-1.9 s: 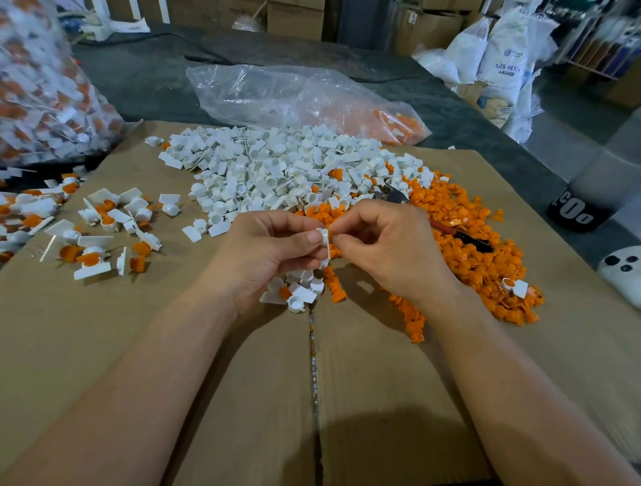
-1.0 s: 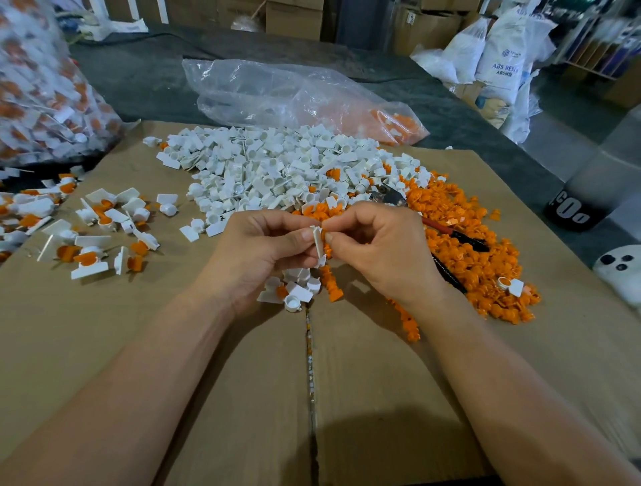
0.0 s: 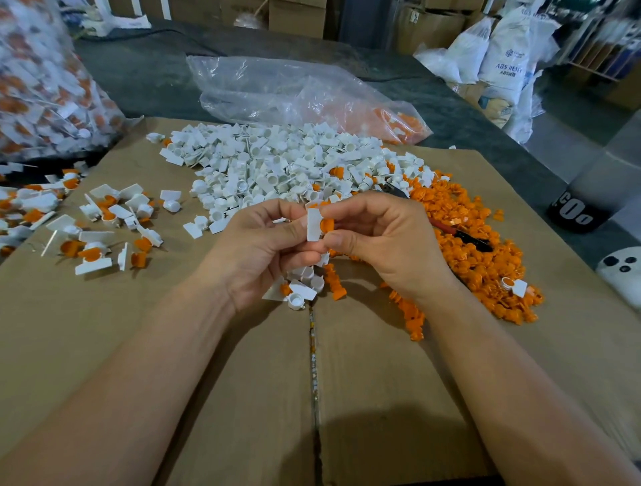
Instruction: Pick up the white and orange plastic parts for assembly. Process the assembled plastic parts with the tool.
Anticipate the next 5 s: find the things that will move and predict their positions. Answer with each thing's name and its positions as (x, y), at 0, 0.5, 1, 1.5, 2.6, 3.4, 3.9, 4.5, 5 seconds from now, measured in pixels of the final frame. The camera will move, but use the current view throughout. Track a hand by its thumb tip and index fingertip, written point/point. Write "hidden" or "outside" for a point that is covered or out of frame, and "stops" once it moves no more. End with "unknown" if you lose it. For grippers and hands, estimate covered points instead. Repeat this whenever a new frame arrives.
pliers with taped red and black handles: (434, 221) (434, 221) (434, 221) (434, 221) (434, 221) (434, 221) (411, 221) (427, 192) (369, 204)
white plastic part: (314, 224) (312, 225) (311, 226) (310, 225) (309, 227) (305, 225) (304, 221) (299, 223) (279, 195)
orange plastic part: (327, 225) (324, 232) (324, 232) (323, 232) (321, 232) (318, 230) (316, 225) (310, 225) (292, 194)
left hand: (316, 221)/(310, 221) (324, 239)/(318, 232) (322, 237)/(315, 234) (321, 237)/(315, 236) (320, 239)/(314, 237) (319, 239)/(307, 234) (316, 234)/(309, 229) (309, 227)/(299, 227) (291, 199)/(285, 197)
right hand: (322, 242)/(322, 215) (317, 244)/(316, 220) (317, 251)/(318, 208) (318, 250)/(312, 204) (322, 246)/(316, 213) (380, 211)/(386, 179) (403, 247)/(431, 212) (425, 214)/(435, 184) (381, 227)/(367, 194)

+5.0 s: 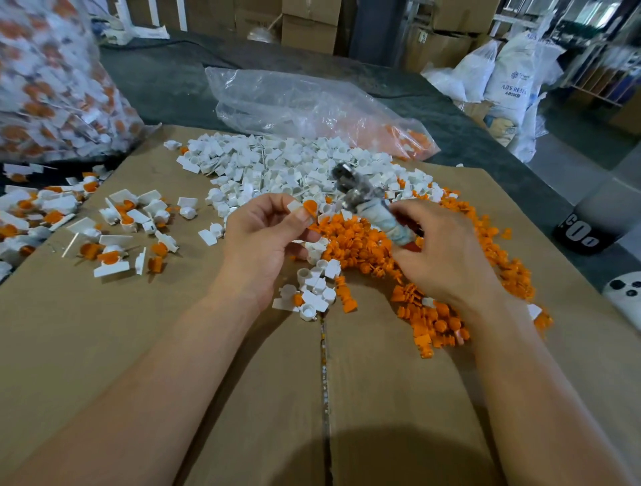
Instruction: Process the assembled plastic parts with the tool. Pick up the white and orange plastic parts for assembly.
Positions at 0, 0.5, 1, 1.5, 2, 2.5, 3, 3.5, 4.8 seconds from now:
pliers with taped red and black handles: (386, 220) (362, 233) (358, 238) (349, 242) (348, 241) (405, 222) (414, 233) (414, 235) (442, 237)
white plastic part: (296, 207) (293, 199) (293, 203) (287, 210) (288, 208) (205, 172) hidden hidden hidden
orange plastic part: (309, 207) (307, 199) (306, 204) (299, 210) (300, 209) (193, 165) hidden hidden hidden
white plastic part: hidden hidden hidden hidden hidden hidden hidden (281, 243) (321, 231)
left hand: (307, 212)/(303, 210) (305, 205)/(303, 203) (305, 206)/(302, 206) (297, 213)/(297, 213) (299, 214)/(297, 213) (211, 167)/(209, 167) (209, 173)/(215, 179) (284, 241)/(281, 236) (320, 240)/(331, 222)
right hand: (393, 243)/(380, 209) (364, 254)/(359, 223) (360, 258)/(355, 247) (358, 261)/(351, 252) (354, 259)/(350, 249) (384, 238)/(411, 203) (390, 248)/(422, 215) (389, 248)/(419, 219) (344, 245)/(345, 233)

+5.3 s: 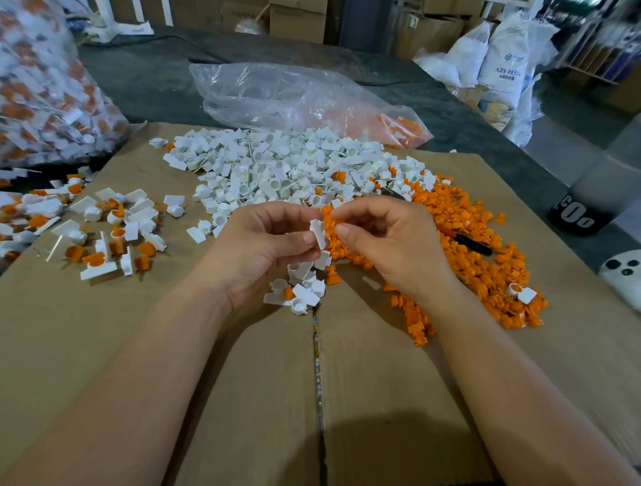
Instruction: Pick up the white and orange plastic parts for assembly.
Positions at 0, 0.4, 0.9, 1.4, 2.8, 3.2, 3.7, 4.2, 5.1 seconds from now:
orange plastic part: (332, 225) (329, 235) (330, 241) (330, 237) (321, 236) (323, 236) (321, 235) (323, 238) (323, 232)
left hand: (317, 241)/(328, 223) (322, 247)/(332, 231) (326, 248)/(331, 233) (332, 242)/(338, 229) (318, 241)/(317, 238) (322, 242)/(321, 240) (318, 241)/(313, 237) (321, 244)/(318, 239) (322, 237)/(319, 235)
right hand: (331, 225)/(328, 213) (324, 236)/(327, 229) (324, 238)/(324, 235) (326, 234)/(328, 230) (311, 248)/(313, 204) (311, 257)/(315, 205) (316, 251)/(309, 209) (314, 249)/(310, 217) (323, 246)/(316, 207)

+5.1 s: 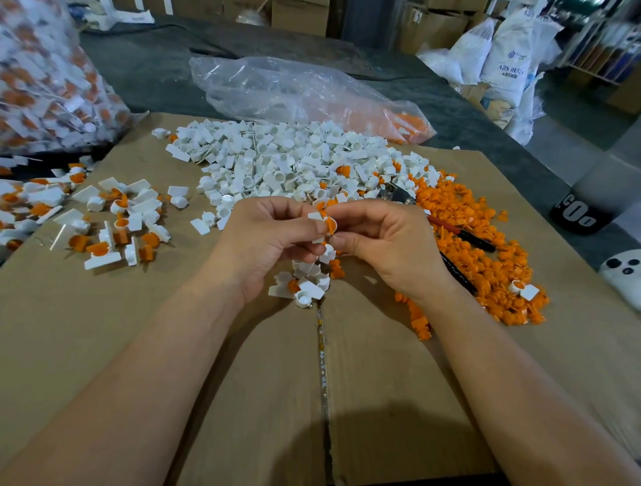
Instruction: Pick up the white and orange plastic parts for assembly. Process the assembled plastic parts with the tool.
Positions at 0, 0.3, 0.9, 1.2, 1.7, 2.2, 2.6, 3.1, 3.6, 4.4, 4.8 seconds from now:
pliers with taped red and black handles: (429, 216) (429, 216) (429, 216) (412, 220) (416, 218) (402, 183) (378, 198) (352, 216) (344, 222) (346, 218) (401, 202)
white plastic part: (317, 220) (317, 221) (309, 214) (309, 214) (308, 215) (291, 197) (287, 189) (287, 186) (281, 193) (286, 195) (202, 163)
orange plastic part: (330, 225) (329, 226) (322, 215) (322, 215) (321, 215) (304, 197) (302, 186) (300, 185) (293, 192) (298, 193) (195, 158)
left hand: (328, 230)/(326, 229) (327, 230)/(324, 227) (323, 223)/(312, 218) (321, 223)/(313, 218) (320, 224)/(314, 219) (302, 204)/(296, 199) (301, 191)/(293, 191) (301, 187)/(296, 189) (295, 197)/(290, 196) (300, 201)/(296, 198) (206, 162)/(217, 171)
right hand: (329, 239)/(323, 200) (328, 241)/(320, 205) (418, 194)/(422, 180) (398, 246)/(430, 213) (410, 235)/(434, 215) (405, 211)/(408, 179) (383, 224)/(369, 202) (363, 241)/(354, 214) (356, 239)/(349, 228) (352, 238)/(351, 216) (380, 222)/(411, 185)

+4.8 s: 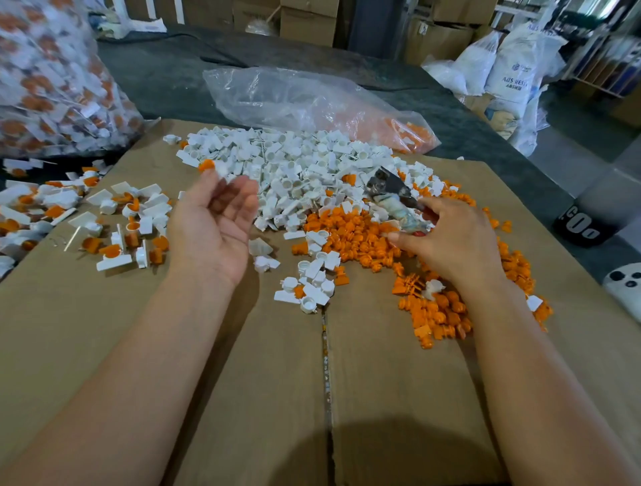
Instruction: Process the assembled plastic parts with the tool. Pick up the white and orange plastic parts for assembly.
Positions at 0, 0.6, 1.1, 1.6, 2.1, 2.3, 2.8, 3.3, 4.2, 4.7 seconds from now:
pliers with taped red and black handles: (407, 211) (409, 225) (413, 228) (436, 232) stops
white plastic part: (259, 246) (259, 246) (270, 242) (299, 217) (314, 215) (316, 215) (334, 231) stops
orange plastic part: hidden hidden hidden hidden (362, 264) (371, 240) (354, 219) (346, 232) (342, 231) (339, 231)
left hand: (217, 169)/(227, 178) (229, 186)/(229, 182) (265, 234)/(268, 221) (298, 230)/(300, 206) (318, 228)/(319, 206) (321, 234)/(323, 207) (336, 248)/(339, 220) (340, 248)/(343, 221) (341, 242)/(348, 222) (330, 236)/(341, 220)
right hand: (385, 230)/(416, 195) (387, 239)/(422, 207) (386, 240)/(418, 217) (393, 214)/(407, 199) (355, 265)/(359, 255) (369, 239)/(360, 231) (351, 221)/(351, 212) (346, 232)/(344, 235) (337, 232)/(342, 231) (332, 239)/(335, 204)

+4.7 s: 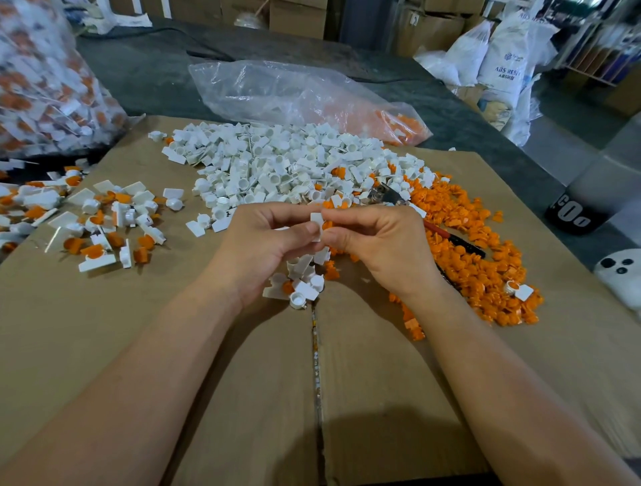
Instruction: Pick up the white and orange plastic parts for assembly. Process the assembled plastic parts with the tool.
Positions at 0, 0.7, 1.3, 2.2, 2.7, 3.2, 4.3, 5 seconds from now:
pliers with taped red and black handles: (427, 223) (427, 223) (427, 223) (427, 223) (427, 223) (398, 221) (330, 201) (327, 214)
white plastic part: (317, 224) (311, 223) (309, 223) (314, 226) (308, 221) (308, 222) (275, 179) (270, 180)
orange plastic part: (327, 224) (322, 227) (321, 229) (325, 233) (320, 226) (320, 227) (289, 179) (283, 179)
left hand: (318, 230)/(329, 213) (321, 236)/(311, 236) (320, 235)/(309, 236) (324, 236)/(311, 235) (318, 233)/(304, 230) (317, 233)/(304, 231) (288, 184)/(279, 188) (284, 184)/(276, 188)
right hand: (319, 233)/(322, 197) (309, 242)/(315, 209) (318, 245)/(312, 210) (318, 251)/(314, 210) (398, 217)/(419, 194) (390, 253)/(421, 222) (354, 230)/(350, 191) (348, 240)/(349, 229)

